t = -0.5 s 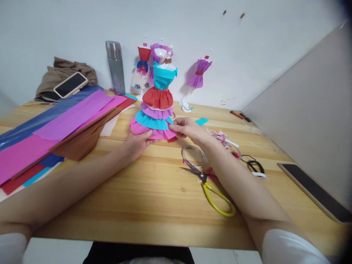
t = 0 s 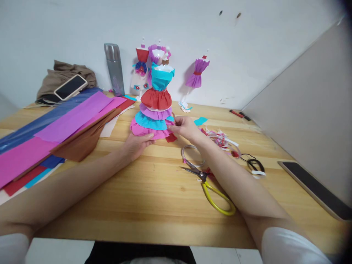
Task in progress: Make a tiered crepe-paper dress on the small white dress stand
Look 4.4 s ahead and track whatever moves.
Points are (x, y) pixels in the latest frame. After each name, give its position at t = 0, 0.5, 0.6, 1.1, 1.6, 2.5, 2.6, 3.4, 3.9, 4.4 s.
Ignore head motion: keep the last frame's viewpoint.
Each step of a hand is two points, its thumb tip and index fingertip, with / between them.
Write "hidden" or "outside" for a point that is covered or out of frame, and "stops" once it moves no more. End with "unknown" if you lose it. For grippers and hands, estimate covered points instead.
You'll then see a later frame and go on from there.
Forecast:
left hand: (158, 133)/(156, 124) (157, 135)/(154, 128) (157, 135)/(153, 131) (155, 138)/(153, 132) (158, 146)/(159, 136) (157, 140)/(153, 133) (159, 141)/(154, 136) (156, 136)/(154, 139) (162, 142)/(160, 137) (160, 142)/(159, 138)
right hand: (164, 128)/(174, 129) (166, 126)/(176, 131) (166, 128)/(174, 131) (164, 130)/(172, 130) (163, 128)/(170, 129) (159, 137)/(163, 135) (159, 137)/(163, 134) (161, 128)/(169, 131) (160, 130)/(170, 134) (161, 135)/(167, 136)

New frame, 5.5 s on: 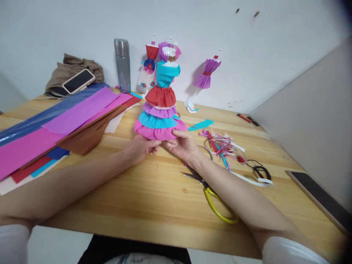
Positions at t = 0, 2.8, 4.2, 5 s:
right hand: (169, 131)/(176, 135) (154, 126)/(157, 125) (162, 117)/(162, 120) (160, 120)/(160, 124)

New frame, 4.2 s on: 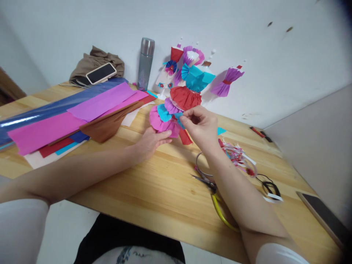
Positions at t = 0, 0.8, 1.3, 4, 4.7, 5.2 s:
left hand: (173, 130)/(173, 121) (174, 128)/(169, 113) (177, 129)/(172, 111) unknown
right hand: (182, 117)/(182, 120) (181, 119)/(180, 123) (175, 123)/(172, 127) (176, 124)/(186, 128) (170, 127)/(176, 120) (170, 131)/(176, 123)

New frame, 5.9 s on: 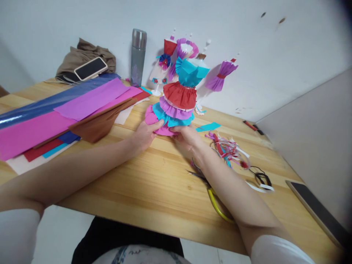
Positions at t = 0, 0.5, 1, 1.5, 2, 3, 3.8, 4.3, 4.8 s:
scissors with yellow and red handles: (212, 190) (212, 190) (216, 187) (217, 188) (226, 175) (210, 155) (219, 142) (215, 139) (215, 137)
thin white tape roll: (204, 158) (204, 158) (204, 158) (203, 158) (193, 143) (146, 107) (151, 102) (150, 100) (148, 117)

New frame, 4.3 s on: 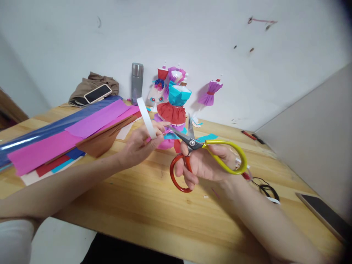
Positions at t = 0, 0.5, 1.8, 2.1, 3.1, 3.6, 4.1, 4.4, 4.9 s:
scissors with yellow and red handles: (199, 150) (198, 149) (178, 178) (172, 181) (178, 181) stops
thin white tape roll: (146, 119) (145, 133) (132, 112) (138, 114) (164, 142) (165, 143) (170, 158) (171, 159) (179, 161)
left hand: (164, 139)/(162, 143) (164, 143)/(165, 149) (154, 127)/(157, 135) (159, 135)/(160, 144) (182, 165)/(172, 174) (179, 166)/(169, 174) (183, 182)/(173, 194) (182, 181)/(171, 192) (176, 177)/(189, 174)
right hand: (205, 148)/(187, 153) (205, 150)/(186, 150) (182, 180)/(171, 173) (176, 180)/(170, 175) (183, 164)/(180, 160) (195, 140)/(200, 148) (224, 125)/(222, 128) (186, 160)/(175, 144) (182, 151)/(181, 158)

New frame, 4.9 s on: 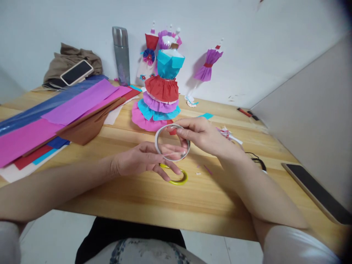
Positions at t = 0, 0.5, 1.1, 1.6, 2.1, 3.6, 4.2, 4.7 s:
scissors with yellow and red handles: (169, 164) (169, 164) (169, 164) (169, 164) (169, 164) (164, 161) (206, 146) (196, 149)
thin white tape roll: (172, 143) (187, 137) (184, 136) (183, 140) (182, 140) (180, 131) (167, 121) (167, 120)
left hand: (165, 159)/(180, 154) (163, 143)/(176, 157) (169, 158)/(160, 162) (166, 169)/(161, 164) (155, 154)/(157, 156) (162, 148)/(157, 145) (157, 136)/(155, 136) (160, 137)/(157, 137)
right hand: (173, 132)/(172, 139) (187, 120)/(182, 128) (184, 123)/(180, 130) (179, 127)/(180, 136) (179, 128)/(177, 137) (169, 169)/(162, 155) (211, 174)/(183, 149) (201, 159)/(196, 163)

